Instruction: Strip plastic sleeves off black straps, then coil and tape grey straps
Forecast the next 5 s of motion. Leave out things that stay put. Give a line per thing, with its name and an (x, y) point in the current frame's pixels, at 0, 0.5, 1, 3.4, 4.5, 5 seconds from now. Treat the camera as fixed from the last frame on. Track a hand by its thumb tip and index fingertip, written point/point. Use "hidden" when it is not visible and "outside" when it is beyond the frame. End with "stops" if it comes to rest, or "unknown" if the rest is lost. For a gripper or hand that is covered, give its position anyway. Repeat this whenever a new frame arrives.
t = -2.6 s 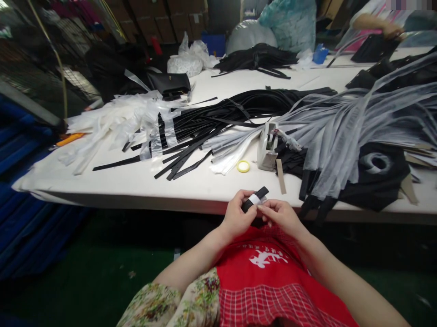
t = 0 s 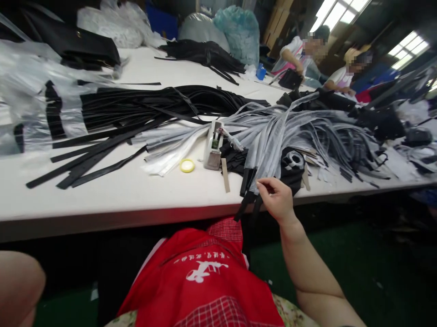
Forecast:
black strap in translucent sleeve: (268, 168) (267, 159) (267, 158) (289, 256) (234, 234) (250, 223)
right hand: (259, 182)/(257, 183) (261, 174)/(263, 176) (262, 159)/(261, 172) (325, 308)/(318, 282) (238, 228)/(240, 240) (243, 224)/(239, 214)

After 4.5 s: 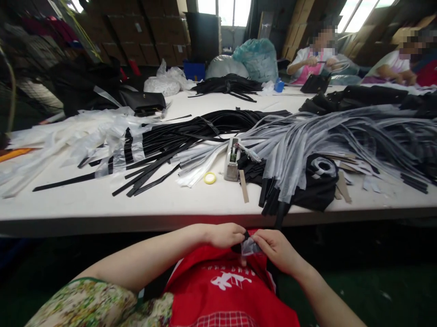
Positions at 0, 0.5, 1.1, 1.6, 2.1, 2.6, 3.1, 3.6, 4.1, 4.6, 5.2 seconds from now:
black strap in translucent sleeve: (249, 244) (262, 232) (280, 219) (257, 215) (244, 206) (254, 190) (261, 209) (243, 195) (239, 221) (236, 244) (220, 255)
brown and white paper strip: (244, 186) (244, 186) (244, 186) (244, 186) (244, 186) (244, 186) (244, 186) (244, 186) (244, 186) (244, 186) (243, 177)
left hand: (245, 243)/(240, 248) (262, 225)/(252, 240) (275, 230)/(272, 239) (262, 218)/(258, 221) (255, 202)/(253, 204) (244, 172)/(256, 191) (260, 204)/(245, 214) (238, 172)/(247, 193) (243, 216)/(243, 208) (237, 219)/(242, 217) (222, 233)/(227, 242)
right hand: (253, 237)/(257, 251) (257, 234)/(254, 224) (277, 213)/(277, 230) (266, 233)/(255, 248) (243, 247)/(237, 259) (257, 218)/(256, 214) (265, 210)/(262, 220) (248, 204)/(235, 218) (243, 223)/(241, 226) (233, 239)/(232, 240) (250, 190)/(249, 190)

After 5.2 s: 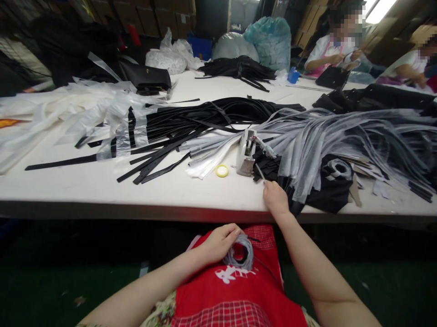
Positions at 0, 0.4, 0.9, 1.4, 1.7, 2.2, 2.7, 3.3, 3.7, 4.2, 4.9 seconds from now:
black strap in translucent sleeve: (239, 252) (243, 249) (248, 251) (254, 241) (255, 257) (254, 255) (255, 258) (243, 228) (233, 226) (231, 209) (236, 206)
brown and white paper strip: (260, 173) (273, 254) (262, 252) (264, 235) (260, 237) (258, 235) (257, 244) (244, 223) (231, 225) (230, 208) (235, 205)
left hand: (242, 230)/(244, 239) (245, 218)/(253, 237) (252, 223)/(255, 238) (254, 231)/(252, 243) (260, 240)/(254, 253) (257, 237)/(253, 248) (259, 251)/(254, 238) (245, 229)/(245, 222) (235, 230)/(236, 222) (237, 214)/(236, 207) (237, 209)/(236, 203)
right hand: (266, 186)/(264, 186) (275, 255)/(279, 267) (268, 251)/(273, 261) (254, 241)/(254, 237) (256, 221)/(255, 227) (259, 229)/(256, 238) (256, 240)/(255, 244) (262, 208)/(251, 198) (247, 152)/(247, 157) (246, 188)/(245, 191) (235, 212)/(236, 222)

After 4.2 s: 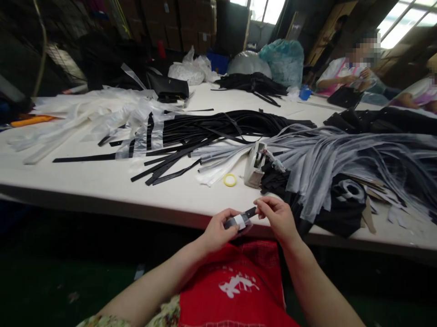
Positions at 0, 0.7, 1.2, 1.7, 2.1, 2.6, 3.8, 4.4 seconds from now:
black strap in translucent sleeve: (240, 223) (244, 220) (269, 222) (348, 212) (339, 190) stops
black strap in translucent sleeve: hidden hidden hidden hidden hidden (312, 198) (278, 209) (300, 214)
brown and white paper strip: (240, 222) (241, 218) (263, 235) hidden hidden hidden hidden hidden
right hand: (255, 203)/(253, 205) (242, 226)/(242, 236) (252, 221)/(244, 221) (333, 214)/(327, 209) (328, 197)/(327, 191) (317, 189)/(316, 203) (289, 203)/(277, 198) (280, 226)/(279, 241)

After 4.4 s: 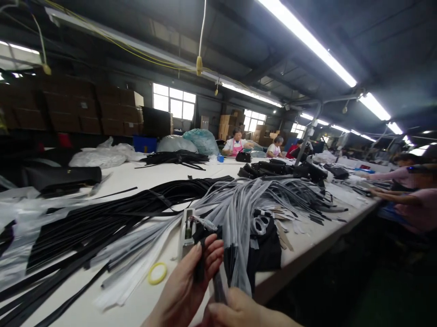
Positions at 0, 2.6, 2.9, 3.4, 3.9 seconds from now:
black strap in translucent sleeve: (218, 280) (213, 295) (231, 310) (233, 297) (219, 286)
left hand: (203, 249)/(210, 240) (224, 295)/(225, 305) (225, 284)/outside (225, 287)/outside (227, 290)/(219, 302)
right hand: (206, 309)/outside outside outside/(227, 301) (244, 297)/(240, 283) (235, 296)/(232, 316)

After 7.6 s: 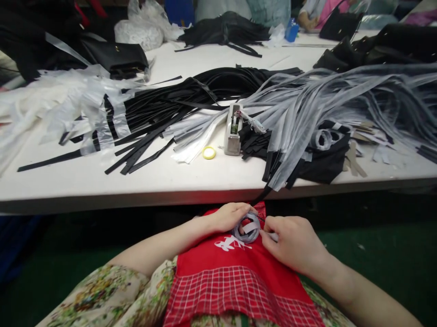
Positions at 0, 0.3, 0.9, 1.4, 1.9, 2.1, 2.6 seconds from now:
black strap in translucent sleeve: (247, 228) (245, 227) (245, 236) (242, 233) (243, 236) (232, 220) (214, 202)
brown and white paper strip: (258, 230) (261, 236) (254, 216) (247, 211) (247, 227) (238, 211) (215, 197)
left hand: (253, 207)/(257, 216) (251, 208)/(257, 217) (252, 225)/(253, 230) (247, 216)/(245, 223) (250, 235)/(248, 228) (242, 221)/(242, 217) (216, 202)/(218, 196)
right hand: (266, 231)/(272, 240) (257, 230)/(261, 238) (250, 200)/(250, 206) (253, 211)/(248, 221) (250, 220)/(242, 219) (249, 224)/(234, 207) (237, 130)/(236, 139)

